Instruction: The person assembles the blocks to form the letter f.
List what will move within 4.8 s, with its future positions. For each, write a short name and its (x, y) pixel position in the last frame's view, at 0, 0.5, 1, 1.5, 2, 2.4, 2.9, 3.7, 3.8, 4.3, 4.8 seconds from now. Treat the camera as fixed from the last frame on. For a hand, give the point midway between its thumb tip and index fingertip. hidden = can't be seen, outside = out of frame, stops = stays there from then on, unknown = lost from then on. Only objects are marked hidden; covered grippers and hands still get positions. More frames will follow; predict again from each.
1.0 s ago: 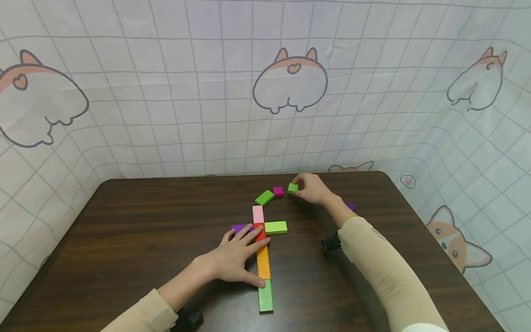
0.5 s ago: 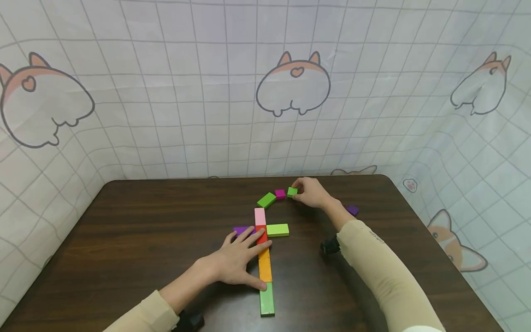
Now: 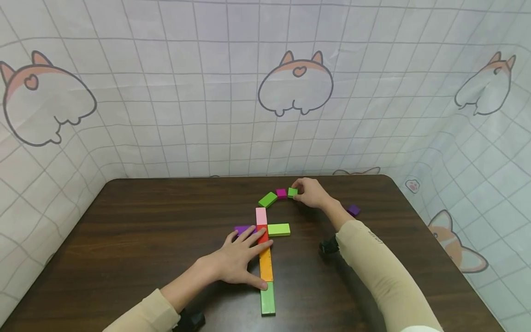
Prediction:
right hand: (291, 191) (290, 191) (289, 190) (294, 190) (312, 190) (323, 192) (333, 191) (343, 198) (344, 199) (345, 204) (347, 208)

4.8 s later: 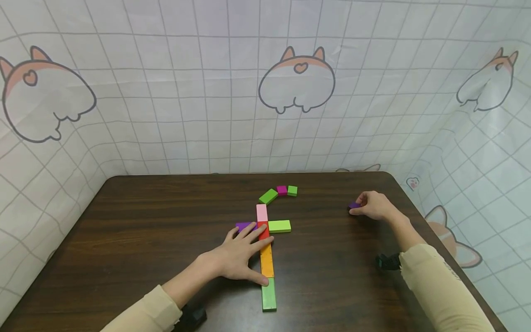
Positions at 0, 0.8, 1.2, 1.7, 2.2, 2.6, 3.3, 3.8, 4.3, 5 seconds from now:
small dark purple block: (353, 207) (351, 201) (347, 196) (340, 192) (331, 187) (324, 185) (315, 185) (308, 187) (303, 188) (300, 188)
right hand: (350, 207) (347, 201) (344, 198) (337, 194) (328, 189) (322, 187) (312, 187) (304, 188) (301, 189) (298, 189)

